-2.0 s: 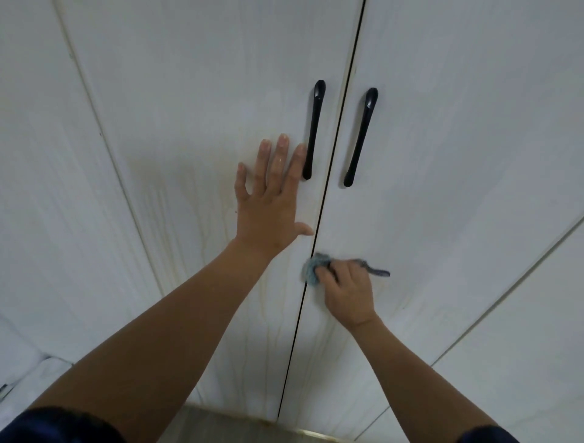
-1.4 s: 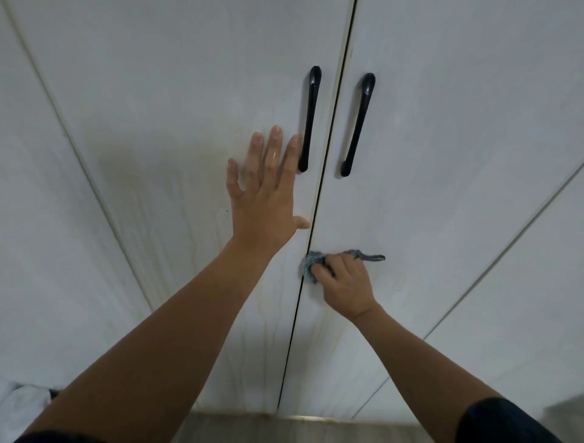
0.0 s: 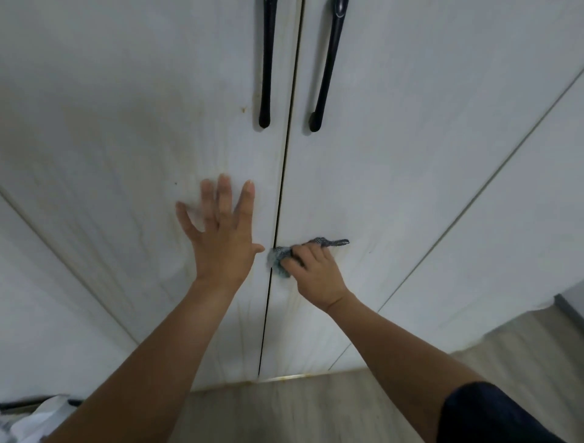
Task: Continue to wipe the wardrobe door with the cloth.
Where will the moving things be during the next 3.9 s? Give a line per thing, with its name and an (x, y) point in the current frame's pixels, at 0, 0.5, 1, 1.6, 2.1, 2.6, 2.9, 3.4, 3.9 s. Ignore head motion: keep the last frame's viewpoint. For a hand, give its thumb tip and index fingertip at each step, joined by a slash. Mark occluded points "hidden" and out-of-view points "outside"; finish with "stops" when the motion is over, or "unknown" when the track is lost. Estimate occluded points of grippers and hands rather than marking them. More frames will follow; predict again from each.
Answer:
blue-green cleaning cloth: (285, 258) (315, 232) (359, 194) (386, 193) (405, 215) (410, 227) (422, 226) (423, 228) (385, 266)
left hand: (261, 247)/(241, 181) (264, 264)/(251, 203) (265, 265)/(251, 202) (268, 265)/(250, 202) (270, 265)/(248, 203) (269, 265)/(248, 201) (271, 263)/(253, 203) (265, 277)/(261, 219) (269, 285)/(260, 238)
right hand: (302, 255)/(291, 254) (329, 235)/(318, 230) (371, 199)/(363, 195) (405, 193)/(396, 190) (418, 218)/(410, 217) (421, 232)/(417, 229) (431, 229)/(428, 228) (428, 244)/(428, 230) (387, 279)/(384, 271)

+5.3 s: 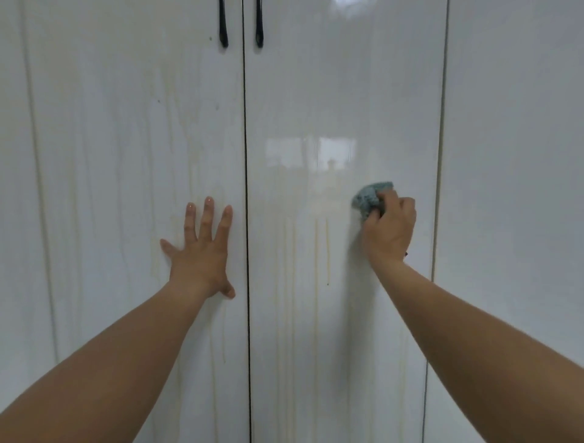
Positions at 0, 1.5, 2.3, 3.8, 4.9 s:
blue-green cleaning cloth: (374, 198) (332, 207) (301, 211) (270, 245) (259, 333)
left hand: (238, 299)/(224, 204) (237, 297)/(222, 204) (235, 297)/(220, 206) (234, 298)/(221, 206) (239, 366)/(222, 281)
right hand: (383, 208)/(378, 195) (338, 217)/(333, 207) (313, 219)/(309, 208) (280, 252)/(277, 243) (274, 328)/(265, 331)

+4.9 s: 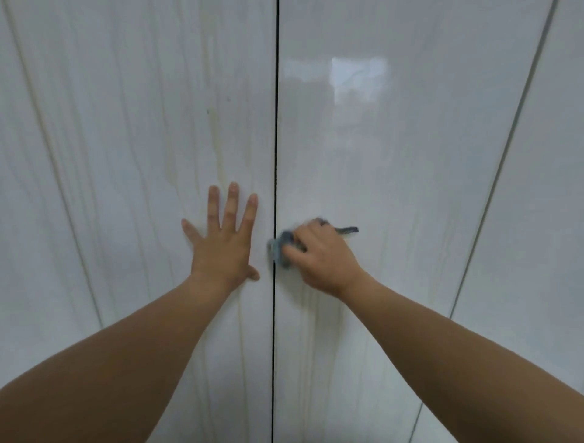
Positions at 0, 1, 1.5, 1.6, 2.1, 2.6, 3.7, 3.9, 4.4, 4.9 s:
blue-green cleaning cloth: (287, 248) (359, 180) (383, 181) (378, 208) (395, 178) (397, 225) (446, 191) (465, 165) (461, 200) (448, 251)
left hand: (264, 279)/(246, 192) (266, 282)/(247, 192) (267, 284)/(249, 192) (267, 284)/(249, 192) (267, 286)/(252, 193) stops
right hand: (303, 245)/(293, 248) (382, 186)/(373, 181) (409, 185)/(400, 183) (396, 208)/(392, 205) (422, 172)/(413, 177) (418, 224)/(411, 227) (463, 197)/(455, 183) (489, 173)/(483, 168) (475, 213)/(473, 205) (462, 267)/(457, 254)

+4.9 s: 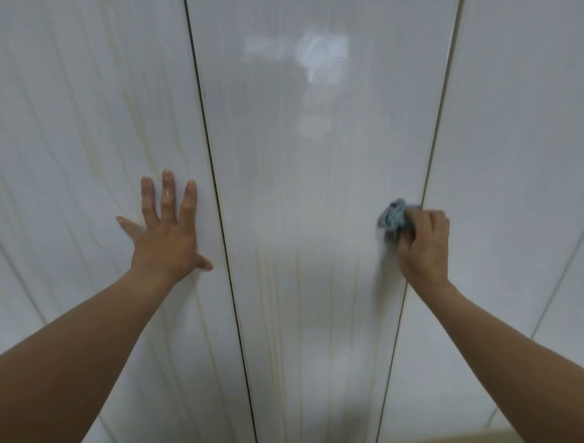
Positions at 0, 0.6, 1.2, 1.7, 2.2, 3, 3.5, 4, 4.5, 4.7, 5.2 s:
blue-green cleaning cloth: (397, 219) (399, 245) (384, 242) (348, 267) (314, 283) (283, 286) (260, 249) (254, 252) (249, 276) (258, 332) (275, 333)
left hand: (219, 277)/(187, 180) (218, 278)/(188, 182) (217, 275)/(186, 180) (217, 275)/(187, 180) (218, 272)/(186, 181) (223, 271)/(189, 225) (237, 312)/(199, 268) (238, 320)/(199, 269) stops
right hand: (411, 233)/(405, 221) (406, 253)/(404, 245) (393, 250)/(388, 240) (357, 277)/(352, 272) (328, 291)/(320, 284) (299, 282)/(290, 282) (275, 251)/(267, 247) (272, 256)/(262, 252) (267, 273)/(257, 274) (265, 323)/(263, 329) (285, 323)/(280, 328)

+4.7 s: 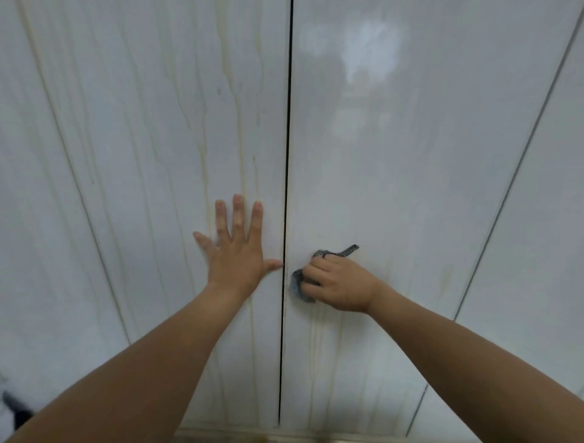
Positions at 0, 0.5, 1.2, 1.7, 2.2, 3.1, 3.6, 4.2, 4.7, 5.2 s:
blue-green cleaning cloth: (307, 281) (324, 287) (358, 279) (365, 288) (381, 300) (429, 226) (463, 253) (462, 298) (450, 303) (459, 298)
left hand: (286, 267)/(251, 204) (286, 266)/(254, 204) (278, 327)/(263, 269) (275, 328)/(264, 275) stops
right hand: (315, 273)/(312, 280) (335, 277)/(330, 283) (375, 269)/(368, 272) (380, 285)/(374, 282) (400, 294)/(390, 295) (446, 228)/(443, 227) (476, 267)/(471, 255) (467, 315)/(469, 297) (454, 320)/(453, 307) (467, 312)/(468, 301)

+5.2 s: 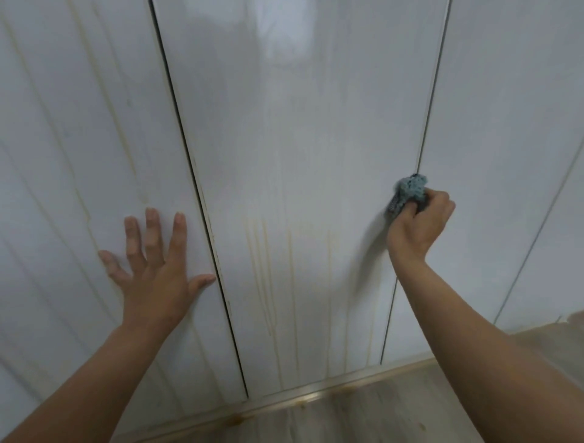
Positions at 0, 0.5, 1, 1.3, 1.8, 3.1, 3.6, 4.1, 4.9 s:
blue-green cleaning cloth: (409, 194) (378, 194) (356, 188) (304, 258) (285, 245) (248, 211) (247, 301) (243, 297) (236, 253)
left hand: (212, 281)/(174, 218) (213, 281)/(175, 216) (214, 281)/(175, 216) (214, 281)/(174, 217) (214, 281)/(175, 217) (215, 284)/(174, 216) (210, 293)/(170, 218) (209, 295)/(172, 219) (214, 316)/(181, 238)
right hand: (418, 206)/(418, 195) (388, 205)/(386, 189) (370, 199)/(365, 185) (318, 252)/(312, 249) (301, 242)/(294, 235) (265, 216)/(254, 206) (259, 290)/(257, 292) (257, 289)/(253, 287) (255, 248)/(247, 247)

